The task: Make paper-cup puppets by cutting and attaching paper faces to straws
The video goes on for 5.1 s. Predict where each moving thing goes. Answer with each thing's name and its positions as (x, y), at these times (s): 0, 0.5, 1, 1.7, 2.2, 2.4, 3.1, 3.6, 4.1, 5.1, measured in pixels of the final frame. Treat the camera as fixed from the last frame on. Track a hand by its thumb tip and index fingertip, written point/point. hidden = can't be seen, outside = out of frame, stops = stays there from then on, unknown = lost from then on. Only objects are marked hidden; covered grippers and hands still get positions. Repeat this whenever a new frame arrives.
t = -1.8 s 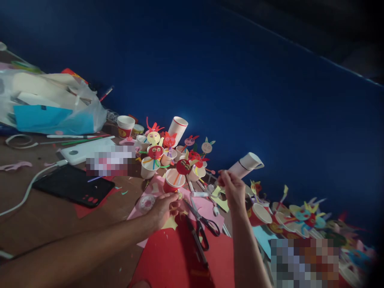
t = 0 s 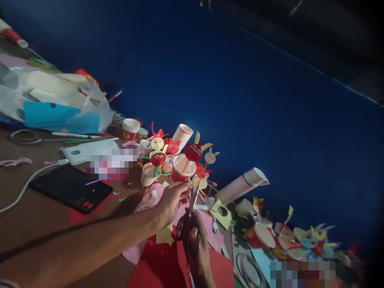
red paper-cup puppet with red face and yellow horns: (183, 168) (183, 168) (187, 168) (187, 169) (185, 172) (186, 173) (187, 175) stops
black-handled scissors: (191, 210) (195, 216) (202, 224) (210, 224) (199, 225) (195, 224) (195, 224) (195, 224) (196, 224) (197, 226)
left hand: (191, 185)/(188, 185) (190, 184)/(188, 184) (193, 185)/(193, 185) (193, 186)/(192, 186) (194, 189)/(190, 189) (195, 191)/(191, 191) (195, 193)/(193, 193) stops
right hand: (193, 227)/(185, 215) (201, 232)/(187, 222) (205, 246)/(194, 224) (209, 241)/(201, 219) (191, 244)/(190, 222) (187, 242)/(188, 221) (188, 238)/(189, 220) (188, 239)/(190, 221) (188, 238)/(190, 222) (192, 238)/(192, 223)

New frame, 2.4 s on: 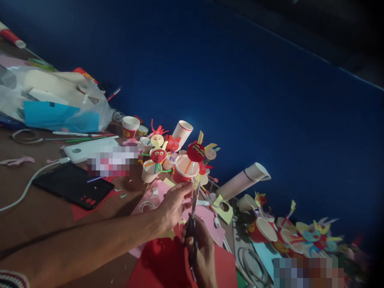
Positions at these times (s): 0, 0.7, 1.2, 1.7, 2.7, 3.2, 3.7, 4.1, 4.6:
red paper-cup puppet with red face and yellow horns: (185, 169) (187, 171) (188, 172) (188, 172) (188, 173) (190, 174) (192, 175) (194, 177) (196, 178)
black-handled scissors: (193, 216) (194, 216) (194, 216) (195, 217) (197, 218) (200, 222) (203, 225) (207, 228) (210, 234)
tiny yellow paper cutout: hidden hidden hidden hidden (194, 190) (196, 193) (196, 194) (197, 197) (198, 198)
left hand: (195, 186)/(191, 187) (195, 188)/(193, 189) (195, 190)/(193, 189) (195, 190)/(193, 190) (194, 189)/(192, 190) (194, 192)/(193, 191) (194, 193)/(193, 193) (195, 196)/(195, 197) (196, 197)/(197, 198)
right hand: (188, 236)/(189, 216) (188, 232)/(190, 215) (189, 233)/(191, 216) (189, 232)/(191, 216) (192, 232)/(192, 217) (198, 234)/(194, 221) (202, 239)/(198, 224) (208, 247)/(204, 230) (213, 252)/(206, 234)

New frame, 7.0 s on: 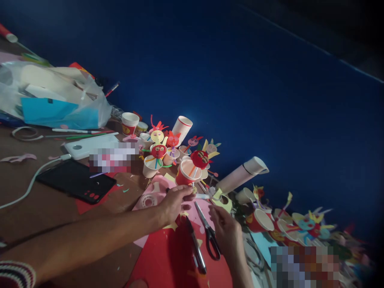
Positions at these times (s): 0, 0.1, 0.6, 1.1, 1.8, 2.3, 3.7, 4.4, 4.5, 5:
red paper-cup puppet with red face and yellow horns: (190, 171) (189, 173) (190, 174) (200, 183) (197, 193) (194, 188) (192, 189) (195, 191) stops
tiny yellow paper cutout: (194, 190) (195, 191) (195, 190) (210, 195) (209, 201) hidden hidden hidden hidden hidden
left hand: (194, 189)/(192, 190) (195, 189)/(192, 190) (193, 191)/(193, 191) (200, 212)/(202, 214) (188, 199)/(193, 179) (191, 191)/(196, 178) (189, 198)/(193, 180) (181, 164)/(185, 170) (181, 165)/(184, 170) (182, 171)/(189, 172)
right hand: (213, 209)/(208, 208) (208, 199)/(202, 199) (196, 193)/(195, 197) (210, 200)/(210, 205) (208, 205)/(210, 211) (222, 196)/(212, 202) (198, 196)/(196, 197) unknown

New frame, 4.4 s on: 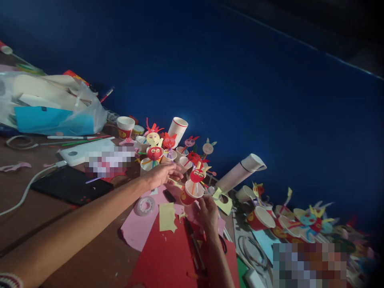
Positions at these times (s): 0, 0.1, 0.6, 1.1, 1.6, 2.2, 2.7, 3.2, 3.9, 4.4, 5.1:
tiny yellow paper cutout: hidden hidden hidden (194, 195) (183, 200) (178, 201) (178, 201) (177, 199) (179, 199) (177, 201) (172, 198)
left hand: (177, 164)/(181, 170) (176, 165)/(181, 170) (178, 171)/(185, 172) (188, 180)/(193, 182) (183, 201)/(184, 200) (172, 202)/(177, 204) (174, 196)/(177, 196) (176, 203)/(174, 204) (177, 205)/(176, 204) (175, 201)/(176, 200) (174, 197)/(173, 196)

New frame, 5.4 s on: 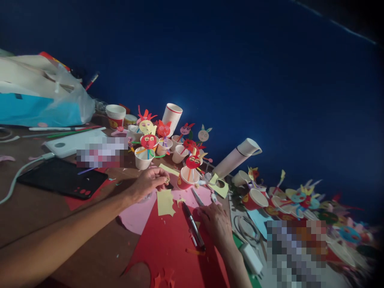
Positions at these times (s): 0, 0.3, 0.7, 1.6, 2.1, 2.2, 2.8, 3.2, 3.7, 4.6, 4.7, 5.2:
tiny yellow paper cutout: (166, 181) (167, 181) (170, 183) (166, 181) (165, 182) (164, 182) (163, 182) (164, 184) (166, 202) (173, 204) stops
left hand: (168, 179)/(168, 180) (170, 179)/(169, 179) (173, 180)/(174, 181) (166, 180)/(169, 180) (164, 181)/(168, 182) (164, 180)/(168, 180) (164, 178)/(168, 178) (164, 181)/(168, 181) (171, 197)/(172, 198) (173, 205)/(171, 206) stops
right hand: (202, 210)/(198, 210) (203, 209)/(201, 212) (193, 196)/(192, 201) (188, 205)/(184, 209) (191, 198)/(188, 201) (189, 199)/(187, 203) (180, 215)/(180, 219) (183, 208)/(182, 214) (181, 204)/(182, 214) (181, 202)/(180, 213) (179, 203)/(178, 211) (176, 205)/(176, 210)

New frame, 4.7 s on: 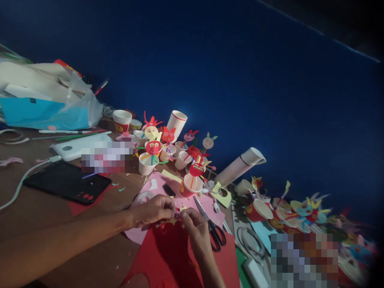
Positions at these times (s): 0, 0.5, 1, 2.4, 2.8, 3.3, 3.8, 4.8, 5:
tiny yellow paper cutout: (177, 213) (176, 213) (169, 200) hidden hidden (151, 184) (161, 197) (174, 197) (173, 196)
left hand: (177, 215)/(174, 216) (177, 215)/(175, 217) (170, 200)/(173, 197) (160, 178)/(162, 176) (162, 174)/(163, 176) (161, 170)/(165, 176) (168, 174)/(179, 185) (175, 197)/(172, 197) (173, 198)/(171, 199)
right hand: (183, 213)/(181, 221) (180, 214)/(179, 220) (188, 209)/(185, 214) (186, 210)/(183, 216) (185, 210)/(181, 218) (187, 215)/(187, 221) (169, 202)/(168, 201) (176, 196)/(173, 198) (176, 197)/(173, 199)

